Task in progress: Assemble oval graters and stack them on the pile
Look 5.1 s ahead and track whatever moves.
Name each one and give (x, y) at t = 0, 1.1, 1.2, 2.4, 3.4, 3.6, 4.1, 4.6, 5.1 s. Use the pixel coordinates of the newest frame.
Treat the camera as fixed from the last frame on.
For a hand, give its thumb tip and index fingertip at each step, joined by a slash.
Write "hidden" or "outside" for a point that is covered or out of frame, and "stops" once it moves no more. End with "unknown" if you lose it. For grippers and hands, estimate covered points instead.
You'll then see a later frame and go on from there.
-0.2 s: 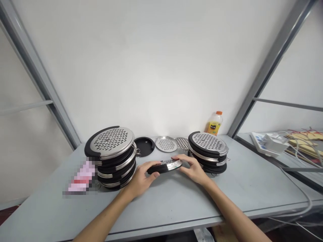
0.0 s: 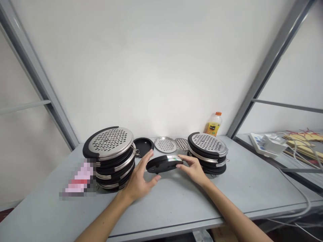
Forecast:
black round holder with perforated steel lid: (165, 163) (166, 178) (165, 176) (160, 173) stops
small metal hook clip: hidden hidden hidden hidden hidden hidden hidden (177, 161) (160, 151)
left hand: (158, 174)/(153, 153) (163, 200)/(165, 173) (166, 196)/(164, 171) (161, 187)/(163, 173) (161, 188)/(162, 173) (161, 187)/(162, 173) (160, 187)/(162, 173) (160, 193)/(160, 176) (161, 191)/(162, 178)
right hand: (176, 165)/(175, 157) (171, 166)/(166, 160) (171, 169)/(166, 159) unknown

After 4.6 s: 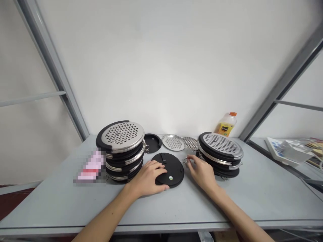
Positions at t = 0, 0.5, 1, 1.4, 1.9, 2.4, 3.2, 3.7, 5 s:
black round holder with perforated steel lid: (168, 169) (168, 169) (168, 169) (168, 169) (168, 169) (168, 169) (173, 175) (173, 175) (175, 177)
small metal hook clip: (186, 160) (170, 148) (168, 146) (167, 150) (168, 151) (168, 152) (169, 152) (166, 156) hidden
left hand: (167, 189)/(168, 173) (169, 188)/(171, 175) (168, 175)/(171, 172) (167, 149)/(167, 149) (167, 151)/(166, 150) (165, 151)/(167, 151) (168, 169)/(167, 159) (167, 166)/(165, 153) (170, 164)/(170, 158)
right hand: (189, 161)/(187, 159) (171, 144)/(168, 140) (172, 146)/(170, 145) (169, 151)/(168, 149) (170, 153)/(168, 148) (171, 150)/(166, 152) (171, 151)/(169, 151) (169, 155)/(166, 155) (172, 157)/(168, 161)

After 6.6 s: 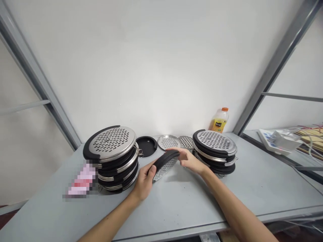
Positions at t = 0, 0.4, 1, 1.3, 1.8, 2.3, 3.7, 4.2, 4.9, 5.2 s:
black round holder with perforated steel lid: (166, 165) (173, 165) (169, 166) (165, 160) (168, 163) (169, 166) (212, 135) (211, 135) (217, 137) (217, 137)
small metal hook clip: hidden hidden hidden (187, 168) (173, 182) (176, 191) (195, 153) stops
left hand: (155, 164)/(163, 158) (158, 172)/(156, 152) (157, 174)/(162, 168) (156, 167)/(152, 159) (153, 168)/(157, 157) (152, 171)/(159, 165) (161, 174)/(165, 169) (161, 176)/(165, 172) (160, 176)/(159, 165) (161, 179)/(159, 167)
right hand: (179, 161)/(167, 151) (173, 149)/(172, 152) (179, 141)/(167, 149) (185, 164)/(172, 158) (177, 167)/(169, 158) (180, 170)/(172, 163) (214, 150)/(210, 134) (215, 150)/(213, 133) (167, 161)/(163, 158) (168, 165)/(164, 161)

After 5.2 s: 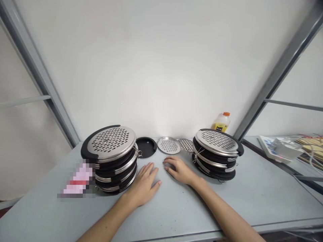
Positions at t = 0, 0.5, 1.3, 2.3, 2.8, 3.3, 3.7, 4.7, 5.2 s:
gold metal tray: hidden hidden hidden hidden hidden (214, 113) (157, 167) (158, 173) (159, 173)
perforated metal mesh disc: (187, 145) (187, 145) (186, 146) (177, 146) stops
perforated silver lid: (169, 145) (169, 145) (167, 146) (156, 145) stops
left hand: (160, 182)/(158, 169) (160, 182)/(159, 170) (160, 182)/(159, 171) (160, 182)/(159, 170) (160, 183)/(159, 171) (160, 182)/(158, 165) (161, 179)/(166, 176) (164, 192)/(163, 173) (163, 187)/(155, 163)
right hand: (167, 168)/(163, 164) (167, 167)/(164, 162) (168, 152)/(172, 149) (237, 124)/(232, 124) (224, 154)/(221, 151) (223, 136)/(219, 134) (169, 177)/(165, 177) (174, 151)/(171, 149) (175, 150)/(174, 151)

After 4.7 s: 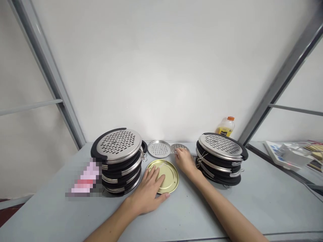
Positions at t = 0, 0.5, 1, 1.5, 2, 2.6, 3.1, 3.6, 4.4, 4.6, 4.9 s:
gold metal tray: (163, 176) (163, 177) (165, 178) stops
perforated metal mesh disc: (180, 149) (180, 150) (180, 148) (166, 165) (168, 175) (172, 178) (170, 174) (171, 175) (168, 176) stops
left hand: (169, 195)/(167, 177) (167, 190)/(160, 167) (166, 191)/(156, 162) (164, 182)/(151, 157) (165, 189)/(160, 168) (166, 191)/(161, 169) (163, 189)/(158, 168) (167, 190)/(169, 186) (166, 190)/(169, 189) stops
right hand: (178, 154)/(175, 153) (179, 154)/(177, 155) (180, 151)/(179, 152) (178, 169)/(175, 172) (179, 176)/(175, 169) (180, 168)/(179, 164) (180, 166)/(177, 163) (180, 166)/(177, 164) (166, 179)/(160, 170) (169, 182)/(159, 169) (168, 183)/(158, 165)

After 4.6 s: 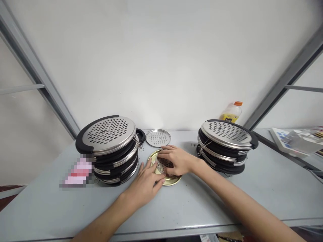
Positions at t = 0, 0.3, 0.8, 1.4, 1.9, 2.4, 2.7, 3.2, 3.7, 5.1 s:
gold metal tray: (165, 167) (165, 167) (165, 167) (166, 166) (166, 167) (166, 167) (166, 167) (166, 167) (169, 169) (172, 171)
perforated metal mesh disc: (165, 166) (165, 166) (165, 165) (166, 167) (166, 167) (165, 167) (165, 167) (166, 168) (170, 170) (172, 175)
left hand: (163, 179)/(167, 178) (164, 179)/(168, 178) (161, 178)/(164, 176) (156, 170)/(155, 161) (158, 173)/(156, 157) unknown
right hand: (166, 171)/(157, 158) (166, 172)/(156, 154) (163, 172)/(156, 154) (175, 163)/(172, 154) (170, 170)/(168, 167) (167, 169)/(166, 169) (170, 169)/(169, 169) (169, 170)/(172, 170) (170, 169)/(176, 172) (170, 180)/(160, 168)

